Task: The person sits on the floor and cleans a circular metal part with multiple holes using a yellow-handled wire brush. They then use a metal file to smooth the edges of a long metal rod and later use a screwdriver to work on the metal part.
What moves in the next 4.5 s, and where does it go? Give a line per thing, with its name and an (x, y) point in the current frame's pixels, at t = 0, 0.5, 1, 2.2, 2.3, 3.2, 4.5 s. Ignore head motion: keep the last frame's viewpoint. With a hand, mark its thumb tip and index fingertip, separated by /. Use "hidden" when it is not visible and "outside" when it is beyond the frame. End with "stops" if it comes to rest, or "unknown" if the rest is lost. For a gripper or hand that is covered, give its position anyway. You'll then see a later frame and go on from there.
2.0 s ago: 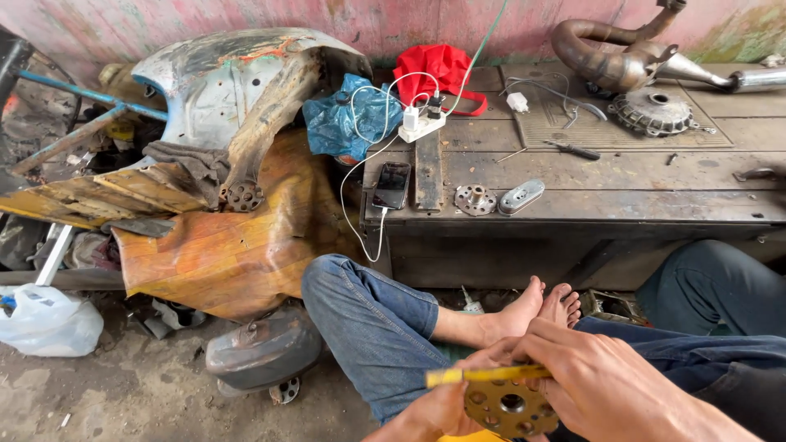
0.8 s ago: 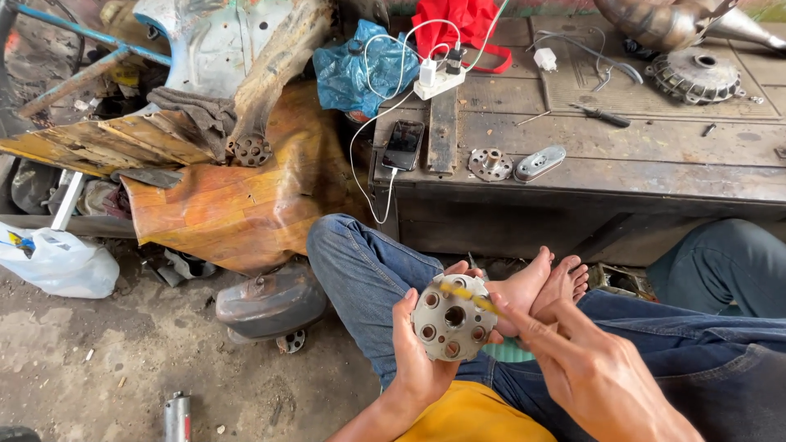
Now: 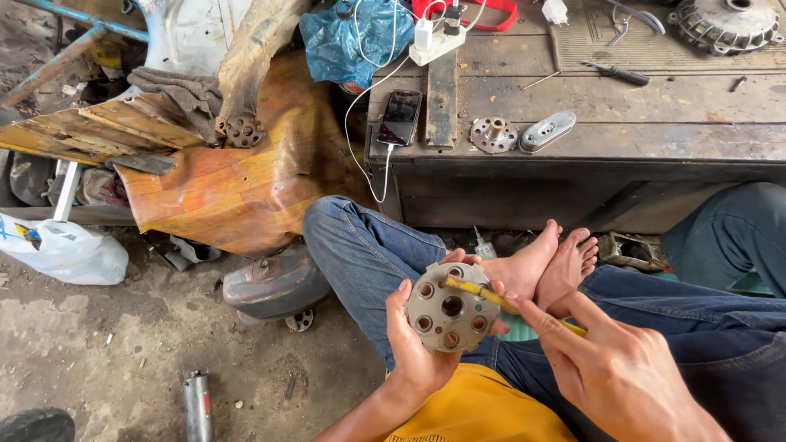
yellow-handled wire brush: (504, 303) (508, 296) (516, 308) (495, 298) (495, 297) (486, 301) (496, 297)
left hand: (407, 281)/(461, 251) (404, 280)/(458, 252) (413, 281)/(476, 266) (411, 285)/(446, 250) (413, 285)/(450, 248) (420, 285)/(460, 246) (412, 283)/(465, 253)
right hand: (558, 342)/(513, 297) (561, 336)/(517, 290) (570, 336)/(523, 304) (518, 345)/(502, 298) (518, 346)/(503, 299) (508, 352)/(492, 311) (532, 334)/(511, 302)

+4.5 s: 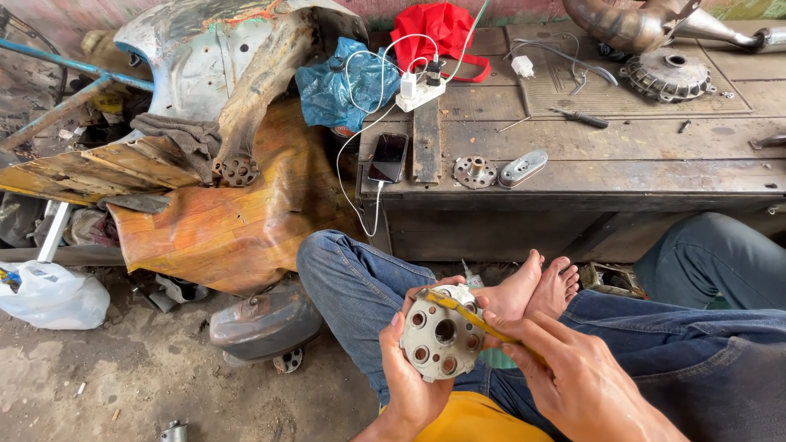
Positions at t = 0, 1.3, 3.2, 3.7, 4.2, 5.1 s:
round metal plate with holes: (443, 333) (442, 337) (462, 337) (466, 333) (462, 334) (448, 326)
yellow-handled wire brush: (479, 323) (494, 321) outside outside (731, 326) outside
left hand: (400, 312)/(449, 282) (401, 314)/(441, 296) (420, 313)/(467, 293) (425, 309)/(471, 292) (415, 304)/(462, 279) (401, 306)/(449, 273)
right hand: (514, 357)/(492, 327) (548, 357)/(522, 332) outside unknown

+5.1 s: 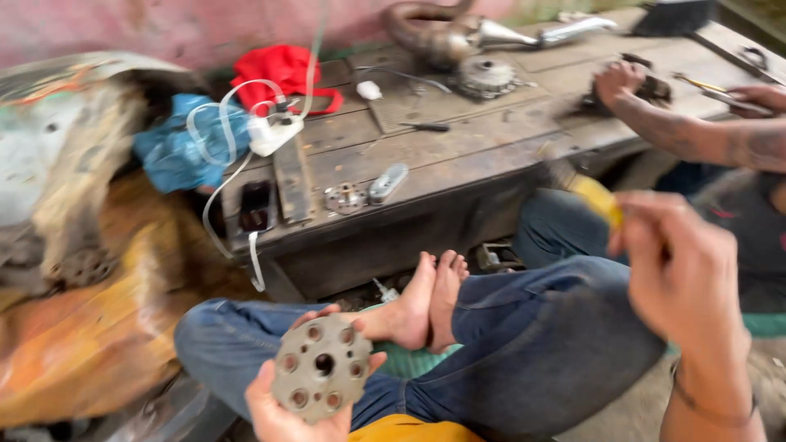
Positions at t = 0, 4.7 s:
round metal plate with holes: (322, 366) (378, 320)
left hand: (267, 364)/(312, 314) (331, 303)/(372, 269)

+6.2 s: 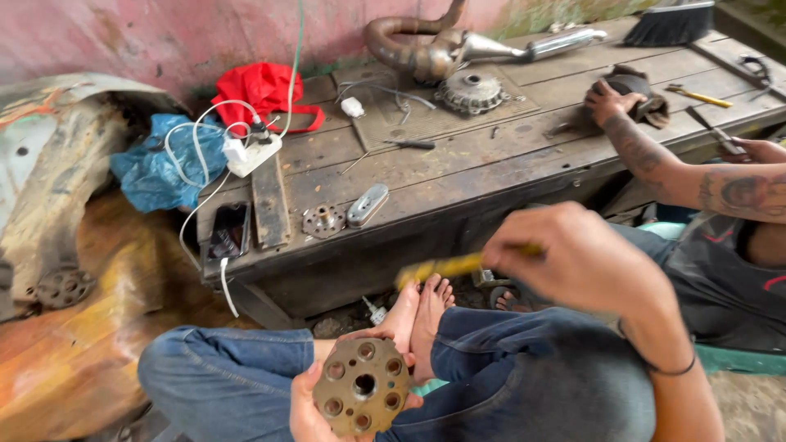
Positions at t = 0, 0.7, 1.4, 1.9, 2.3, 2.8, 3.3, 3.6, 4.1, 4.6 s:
round metal plate with holes: (362, 386) (370, 381) (367, 380) (357, 379) (359, 376) (365, 377) (357, 368) (368, 384) (370, 379) (372, 374)
yellow-handled wire brush: (467, 263) (441, 196) (437, 190) stops
yellow-handled wire brush: (700, 97) (700, 97) (700, 97) (700, 97) (700, 97) (700, 97) (448, 166) (437, 153) (412, 147) (347, 101)
dark-handled screwdriver: (411, 144) (411, 144) (411, 144) (411, 144) (411, 144) (411, 144) (411, 144) (411, 144) (411, 144) (344, 117)
left hand: (319, 362)/(373, 333) (340, 362)/(371, 345) (344, 362)/(372, 353) (328, 362)/(361, 341) (336, 359)/(363, 347) (348, 353)/(375, 352) (348, 338)/(368, 347) (358, 354)/(371, 361) (368, 385)/(376, 376) (367, 384)/(366, 368)
right hand: (502, 266)/(496, 262) (460, 216)/(462, 188) (591, 178)/(577, 174) (537, 297)/(498, 331) (505, 286)/(482, 286) (527, 199)/(524, 176) (463, 178)/(460, 166) (450, 159)/(446, 154) (416, 156)/(418, 151) (350, 133)/(349, 132)

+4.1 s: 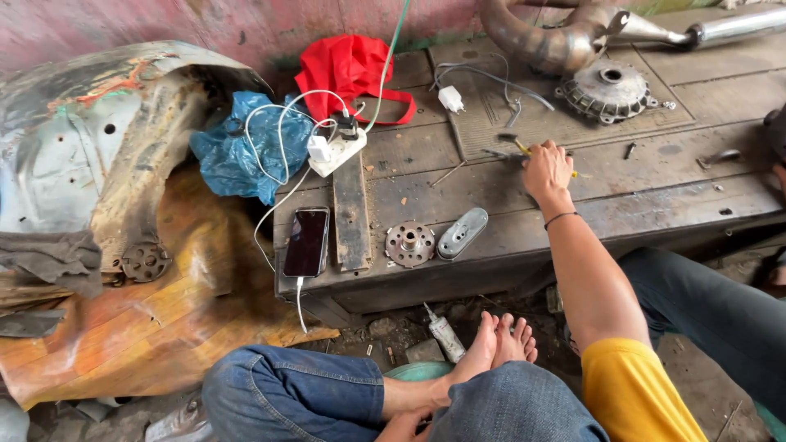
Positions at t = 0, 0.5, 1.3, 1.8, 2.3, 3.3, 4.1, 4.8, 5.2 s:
round metal plate with holes: (437, 420) (445, 422) outside stops
yellow-handled wire brush: (531, 155) (529, 149) outside outside outside outside outside outside outside
dark-handled screwdriver: (506, 153) (494, 147) outside outside outside outside outside outside outside
left hand: (435, 426)/(442, 413) (441, 439)/(439, 417) outside outside outside outside outside outside outside
right hand: (527, 161)/(529, 155) (499, 171)/(493, 164) outside outside outside outside outside outside outside

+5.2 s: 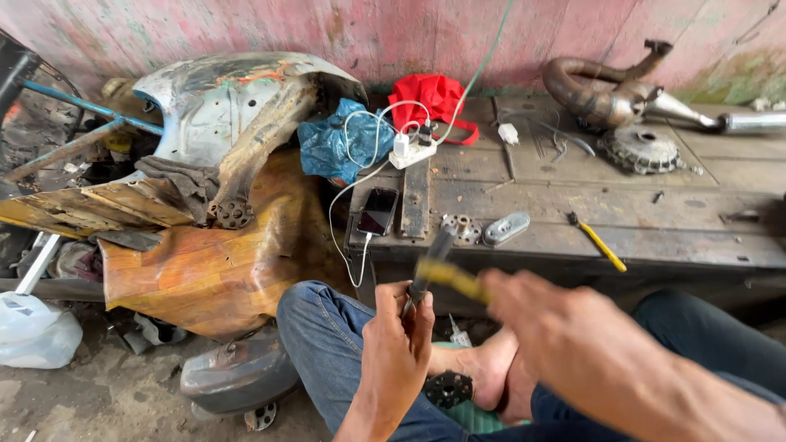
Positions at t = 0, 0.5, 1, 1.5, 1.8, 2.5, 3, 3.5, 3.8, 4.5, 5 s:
yellow-handled wire brush: (469, 285) (466, 299) (468, 280) (511, 232) (528, 221) (486, 262) (504, 223) (513, 218) (495, 239) (484, 273) (482, 274)
dark-handled screwdriver: (429, 268) (431, 267) (425, 276) (427, 301) (430, 314) (463, 310) (475, 294) (482, 288) (475, 292) (431, 274) (431, 275)
left hand: (430, 300)/(414, 291) (429, 302)/(411, 289) (415, 306)/(439, 309) (415, 318)/(417, 354) (418, 326)/(415, 363) (433, 312)/(476, 338) (330, 336)/(295, 320) (333, 357)/(334, 358) (463, 339)/(469, 363) (435, 312)/(449, 339) (435, 317)/(444, 344)
right hand: (518, 321)/(494, 281) (504, 330)/(496, 321) (510, 332)/(485, 288) (553, 279)/(519, 256) (563, 268)/(519, 250) (490, 289)/(476, 269) (505, 263)/(486, 263) (512, 258)/(491, 252) (497, 275)/(487, 267) (519, 309)/(504, 290) (526, 314)/(497, 291)

